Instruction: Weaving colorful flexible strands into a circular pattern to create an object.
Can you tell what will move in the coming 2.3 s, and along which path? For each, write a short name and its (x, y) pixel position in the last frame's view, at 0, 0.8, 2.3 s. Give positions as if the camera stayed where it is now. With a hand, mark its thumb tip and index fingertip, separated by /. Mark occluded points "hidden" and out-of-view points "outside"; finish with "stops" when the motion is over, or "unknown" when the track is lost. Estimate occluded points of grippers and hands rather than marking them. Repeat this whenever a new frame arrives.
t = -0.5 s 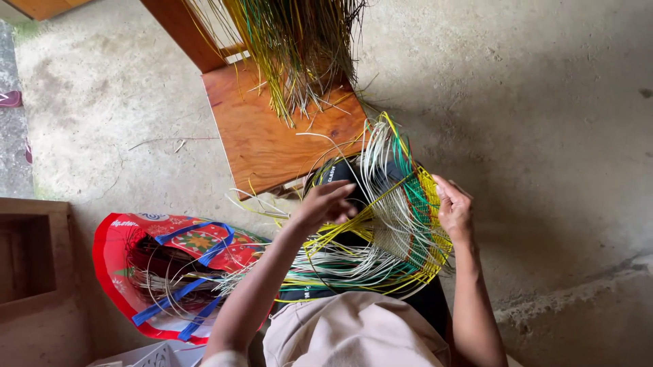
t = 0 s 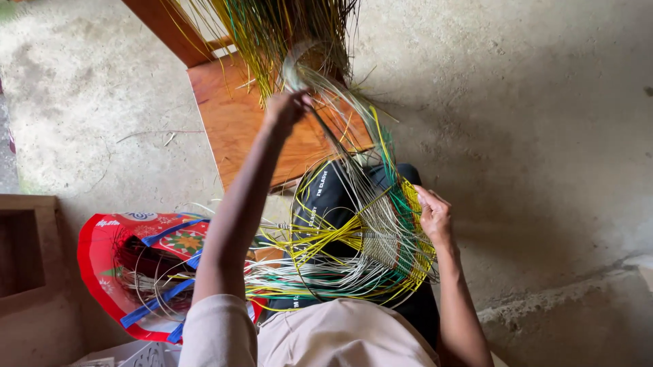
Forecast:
left hand: (306, 89)/(304, 101) (362, 221)/(362, 215) (360, 221)/(360, 222)
right hand: (419, 196)/(411, 185) (385, 211)/(383, 202) (368, 218)/(369, 228)

